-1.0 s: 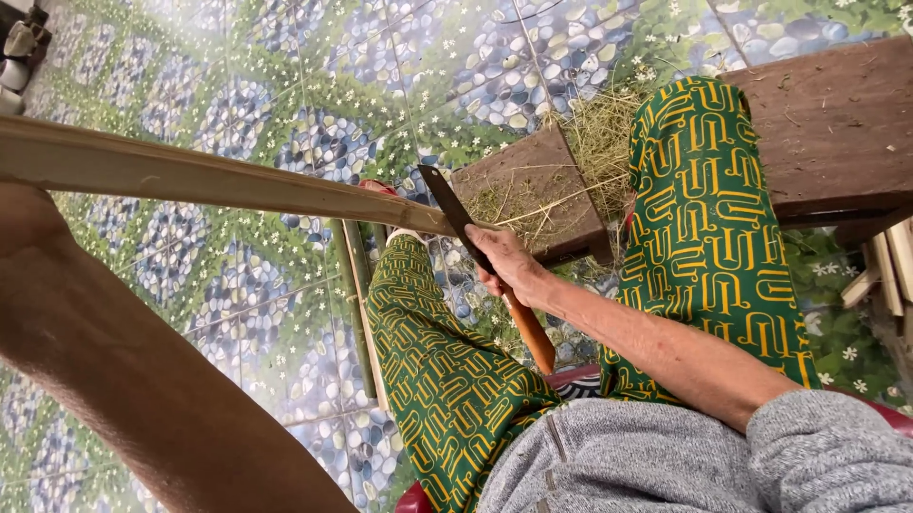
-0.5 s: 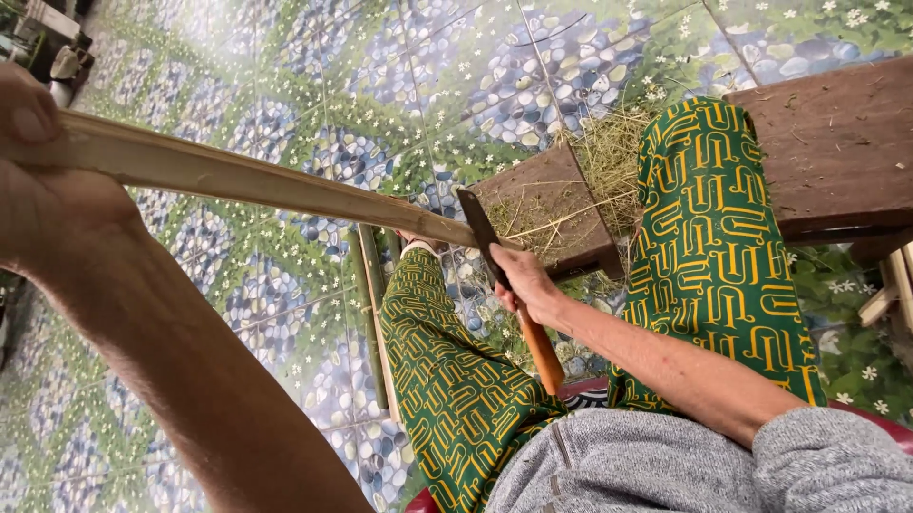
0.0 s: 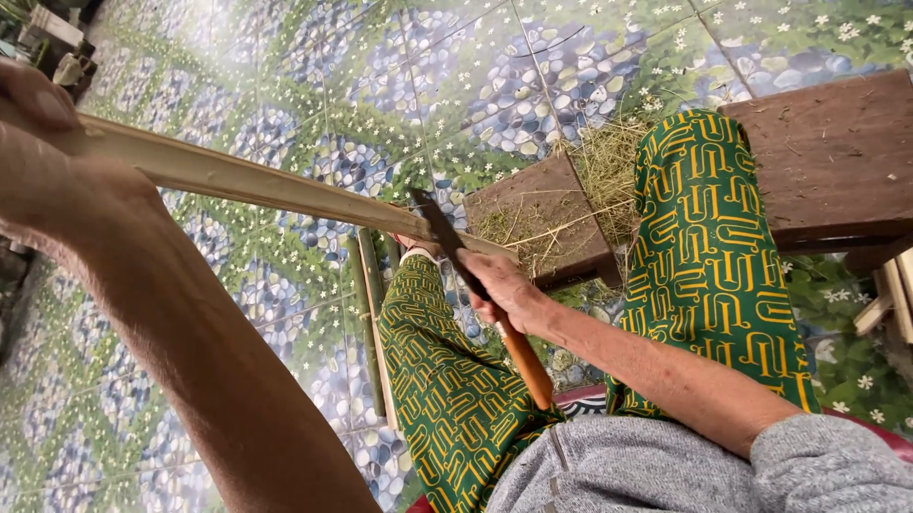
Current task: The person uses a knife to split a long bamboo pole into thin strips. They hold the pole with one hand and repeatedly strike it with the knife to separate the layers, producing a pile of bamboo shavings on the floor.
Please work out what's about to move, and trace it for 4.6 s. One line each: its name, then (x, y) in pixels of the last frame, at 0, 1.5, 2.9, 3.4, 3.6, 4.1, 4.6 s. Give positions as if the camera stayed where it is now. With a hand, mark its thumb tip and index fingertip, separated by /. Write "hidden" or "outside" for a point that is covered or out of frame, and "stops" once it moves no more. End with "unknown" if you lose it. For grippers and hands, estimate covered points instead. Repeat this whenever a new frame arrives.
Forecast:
long bamboo strip: (264, 187) (266, 205) hidden hidden hidden (283, 219) (287, 217)
knife with orange wooden handle: (482, 292) (497, 301) (550, 302) (544, 302) (542, 298) (520, 294) (531, 290)
left hand: outside/(15, 112) outside/(21, 160) unknown
right hand: (470, 260)/(459, 267) (486, 269)/(489, 294) (535, 276)/(538, 286) (527, 274)/(529, 281) (523, 273)/(525, 277) (498, 264)/(500, 271) (501, 266)/(500, 272)

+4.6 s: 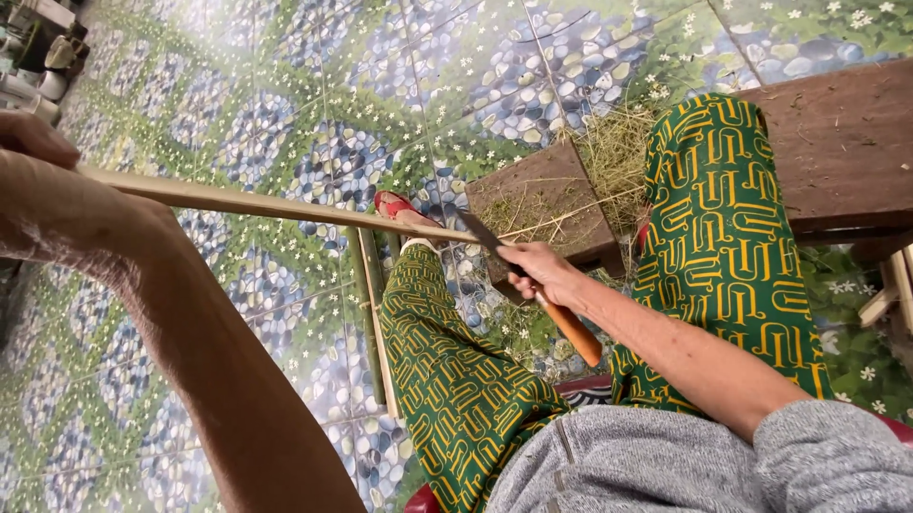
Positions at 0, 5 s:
right hand: (496, 257)/(495, 263) (483, 245)/(479, 255)

